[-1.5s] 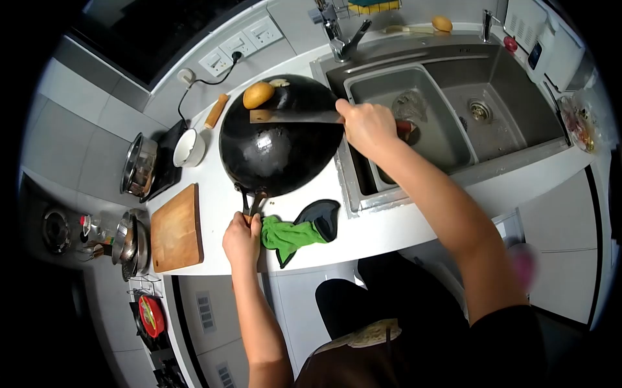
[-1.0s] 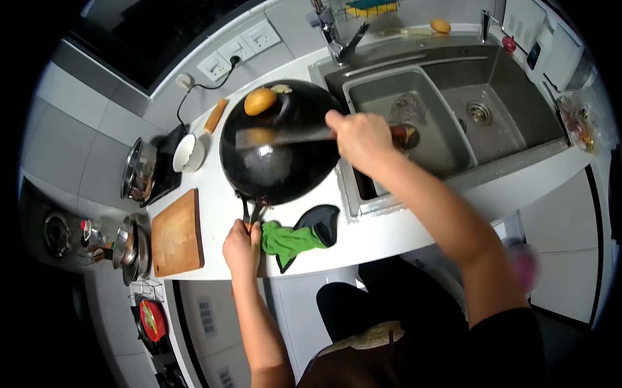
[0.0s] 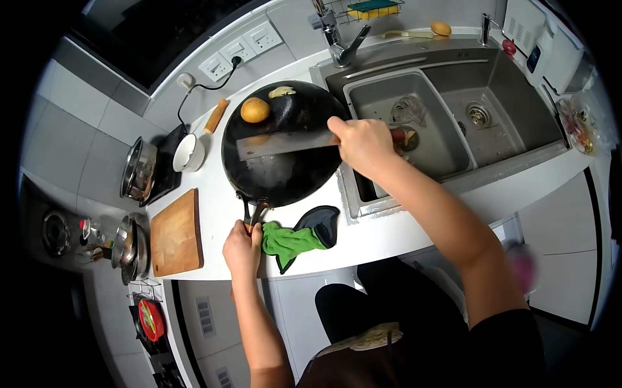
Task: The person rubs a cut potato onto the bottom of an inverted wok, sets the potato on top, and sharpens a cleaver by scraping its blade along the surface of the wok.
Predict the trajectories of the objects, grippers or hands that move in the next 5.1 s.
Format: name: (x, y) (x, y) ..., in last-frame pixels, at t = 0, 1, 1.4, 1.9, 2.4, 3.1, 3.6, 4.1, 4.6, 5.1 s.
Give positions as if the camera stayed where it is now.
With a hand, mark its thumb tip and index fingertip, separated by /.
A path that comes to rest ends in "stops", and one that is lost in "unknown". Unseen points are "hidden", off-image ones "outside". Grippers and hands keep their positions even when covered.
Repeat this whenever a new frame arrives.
steel cleaver with wooden handle: (296, 142) (306, 126) (317, 113) (319, 111) (311, 116) (279, 160) (289, 131) (283, 148) (295, 128) (285, 147)
right hand: (337, 137)/(339, 133) (345, 128)/(346, 126) (354, 122)/(358, 121) (349, 122)/(356, 121) (344, 126)/(350, 124) (324, 151)/(321, 145) (327, 140)/(330, 136) (327, 145)/(329, 143) (342, 132)/(339, 131) (330, 142)/(328, 142)

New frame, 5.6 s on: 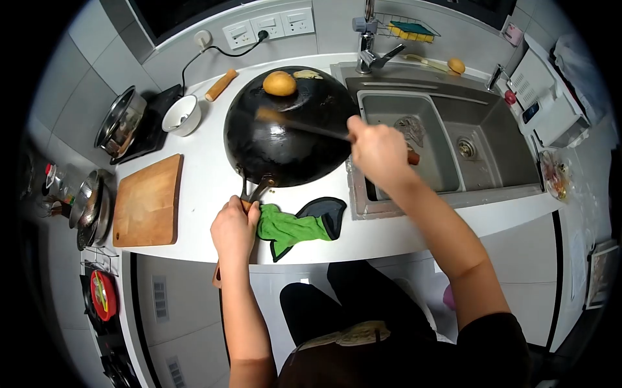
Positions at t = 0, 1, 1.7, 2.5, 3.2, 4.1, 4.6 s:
steel cleaver with wooden handle: (313, 127) (396, 86) (398, 137) (399, 123) (399, 94) (400, 84) (394, 106)
right hand: (359, 138)/(358, 136) (403, 109)/(402, 114) (409, 148)/(408, 151) (415, 129)/(416, 124) (419, 111)/(424, 114) (423, 107)/(424, 103) (421, 119)/(414, 106)

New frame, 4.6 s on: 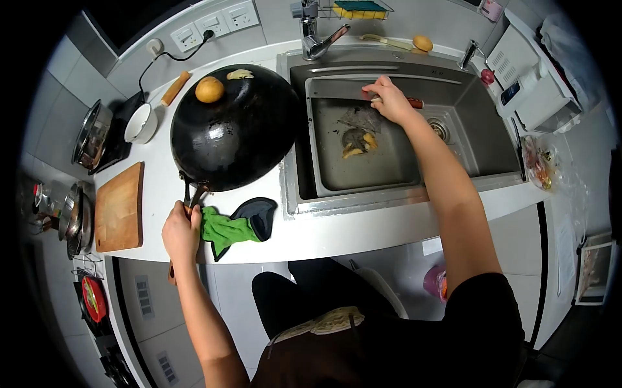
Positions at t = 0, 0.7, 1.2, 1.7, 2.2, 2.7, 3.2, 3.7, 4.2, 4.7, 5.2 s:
steel cleaver with wooden handle: (346, 91) (347, 92) (347, 92) (347, 92) (347, 92) (347, 92) (347, 92) (347, 92) (349, 92) (349, 88) (247, 87)
bunch of potato peels: (361, 145) (361, 145) (354, 149) (368, 138) (356, 138) (438, 105) (523, 121) hidden hidden hidden hidden
left hand: (195, 207)/(186, 217) (195, 206)/(186, 216) (194, 205)/(185, 215) (195, 206)/(186, 216) (195, 207)/(185, 216) (191, 211)/(177, 208) (397, 140)/(398, 110) (416, 155)/(415, 129) (265, 161)/(245, 147) (187, 196)/(173, 195) (208, 203)/(184, 206)
right hand: (373, 104)/(365, 90) (356, 142)/(363, 129) (361, 154)/(356, 148) (367, 137)/(365, 136) (365, 145)/(365, 143) (424, 104)/(430, 104) (503, 113)/(506, 113) (554, 141)/(557, 141) (416, 112)/(414, 101) (373, 97)/(376, 90) (282, 115)/(271, 95)

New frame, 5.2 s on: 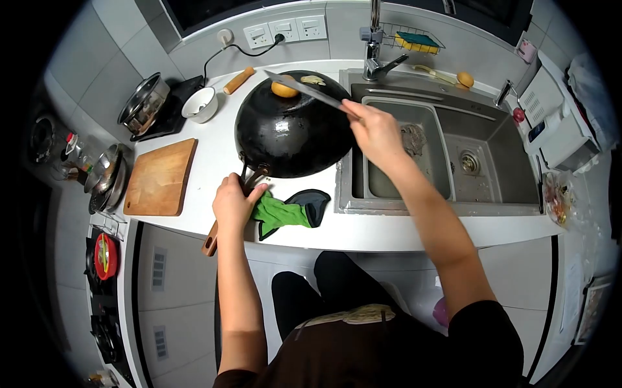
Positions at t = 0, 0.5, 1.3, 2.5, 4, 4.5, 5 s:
steel cleaver with wooden handle: (313, 93) (293, 139) (275, 165) (267, 158) (269, 153) (269, 153) (280, 140)
right hand: (353, 120)/(346, 102) (336, 137)/(334, 130) (324, 146)/(319, 137) (318, 145)/(315, 135) (322, 142)/(319, 136) (319, 145)/(317, 138) (325, 140)/(324, 134)

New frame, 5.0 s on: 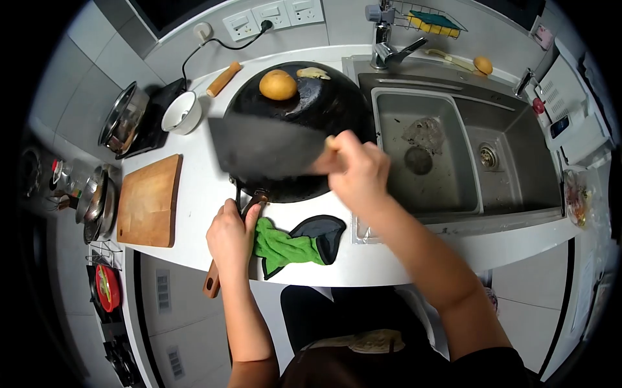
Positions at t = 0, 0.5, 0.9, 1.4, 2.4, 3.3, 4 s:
steel cleaver with wooden handle: (277, 148) (278, 154) (272, 163) (284, 149) (345, 102) (392, 84) (335, 109)
black wok with wooden handle: (297, 130) (297, 130) (296, 130) (297, 130) (295, 133) (292, 136) (281, 138)
right hand: (336, 156)/(336, 150) (338, 159)/(337, 152) (331, 160)/(331, 157) (337, 157)/(338, 152) (365, 126)/(372, 127) (370, 110)/(373, 121) (316, 148)/(324, 145)

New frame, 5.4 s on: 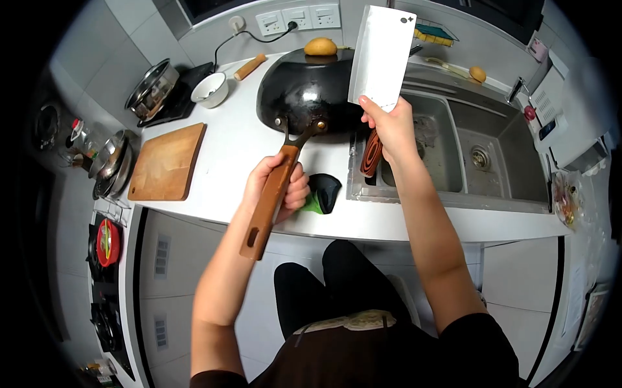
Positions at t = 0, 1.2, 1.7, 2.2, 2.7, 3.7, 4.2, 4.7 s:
steel cleaver with wooden handle: (380, 68) (395, 79) (398, 79) (394, 79) (389, 79) (402, 71) (406, 73) (400, 76)
black wok with wooden handle: (311, 93) (328, 98) (329, 98) (327, 98) (327, 97) (333, 95) stops
left hand: (277, 150)/(286, 180) (302, 173)/(316, 187) (304, 173)/(317, 187) (303, 172)/(317, 186) (305, 172)/(318, 187) (333, 170)/(346, 182) (327, 169)/(342, 183) (328, 167)/(342, 183)
right hand: (359, 97)/(363, 97) (371, 105)/(373, 108) (370, 106)/(372, 109) (370, 105)/(372, 111) (367, 104)/(369, 110) (376, 99)/(378, 105) stops

